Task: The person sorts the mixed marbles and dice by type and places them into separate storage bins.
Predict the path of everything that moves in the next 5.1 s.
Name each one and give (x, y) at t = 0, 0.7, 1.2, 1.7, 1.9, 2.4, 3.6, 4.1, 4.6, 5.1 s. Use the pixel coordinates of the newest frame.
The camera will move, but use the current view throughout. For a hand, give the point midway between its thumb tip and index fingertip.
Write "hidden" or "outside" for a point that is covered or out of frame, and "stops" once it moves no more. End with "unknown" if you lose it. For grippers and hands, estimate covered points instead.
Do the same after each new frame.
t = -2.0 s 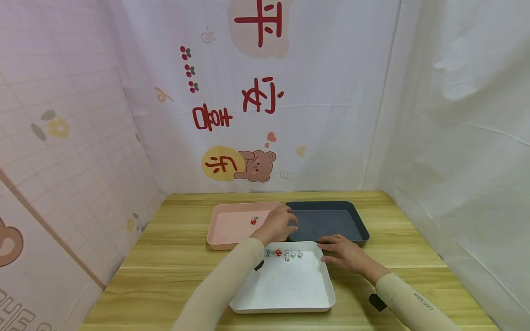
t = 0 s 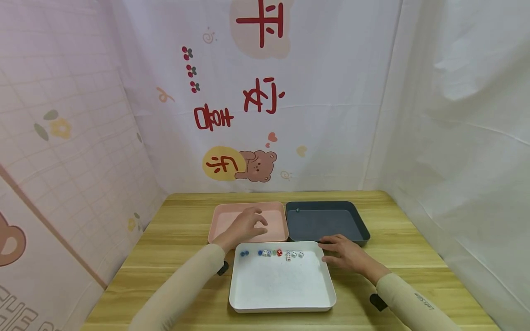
blue glass marble: (247, 253) (247, 253) (247, 253) (247, 253) (247, 253) (247, 253) (246, 253) (249, 254) (253, 249) (261, 243)
left hand: (267, 230) (258, 237) (250, 247) (247, 252) (247, 254) (248, 255) (247, 259) (249, 258) (254, 253) (261, 246)

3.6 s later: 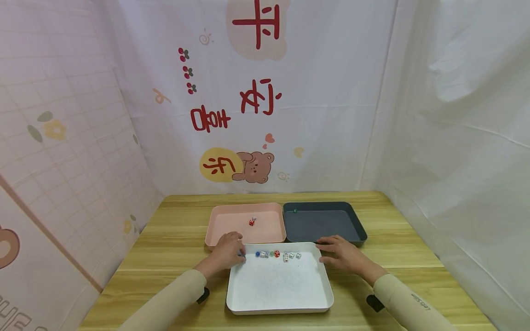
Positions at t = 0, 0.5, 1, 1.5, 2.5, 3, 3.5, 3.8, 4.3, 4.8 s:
blue glass marble: (243, 255) (246, 256) (251, 250) (258, 244) (271, 232) (281, 229) (292, 231) hidden hidden hidden
left hand: (245, 261) (247, 260) (251, 255) (258, 248) (272, 235) (281, 232) (293, 234) (297, 238) (299, 234) (290, 232)

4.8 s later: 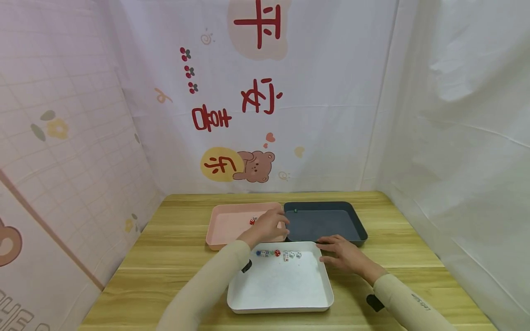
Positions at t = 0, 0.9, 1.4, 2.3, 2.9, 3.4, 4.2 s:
left hand: (290, 231) (255, 238) (239, 254) (233, 263) stops
right hand: (320, 255) (320, 254) (320, 254) (320, 254) (320, 254) (318, 253) (306, 254)

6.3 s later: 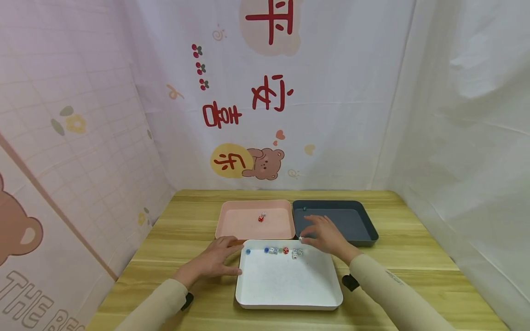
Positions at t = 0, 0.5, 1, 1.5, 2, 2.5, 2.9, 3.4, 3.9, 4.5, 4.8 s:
white die: (301, 238) (293, 226) (287, 223) (280, 233) stops
right hand: (303, 242) (295, 229) (287, 226) (287, 220) (291, 221) (292, 225) (290, 229) (291, 238) (294, 245) (296, 254) (295, 258)

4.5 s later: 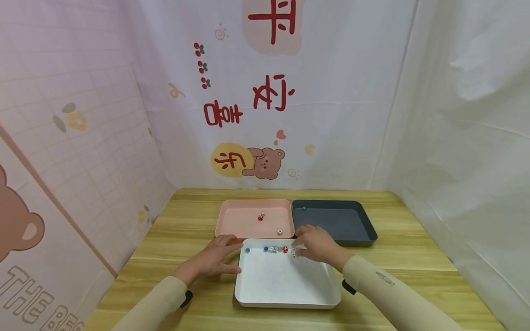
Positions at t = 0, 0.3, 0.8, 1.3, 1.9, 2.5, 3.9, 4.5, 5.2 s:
white die: (294, 255) (296, 254) (297, 257) (297, 256) (294, 249) hidden (284, 225) hidden hidden
right hand: (295, 253) (295, 257) (297, 261) (298, 262) (295, 254) (294, 240) (284, 229) (288, 225) (298, 224)

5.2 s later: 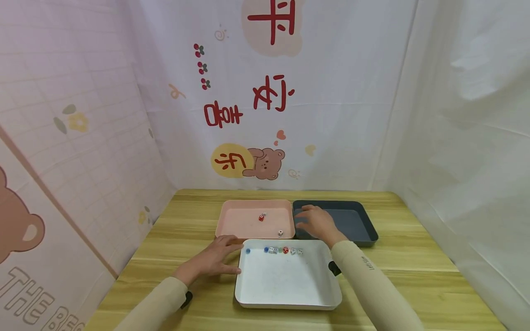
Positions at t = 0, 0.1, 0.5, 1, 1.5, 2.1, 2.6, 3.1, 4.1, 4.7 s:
left hand: (242, 261) (242, 261) (242, 261) (242, 261) (241, 261) (241, 261) (242, 258) (247, 250) (250, 254) (249, 257)
right hand: (298, 224) (301, 224) (313, 227) (321, 231) (324, 240) (329, 252) stops

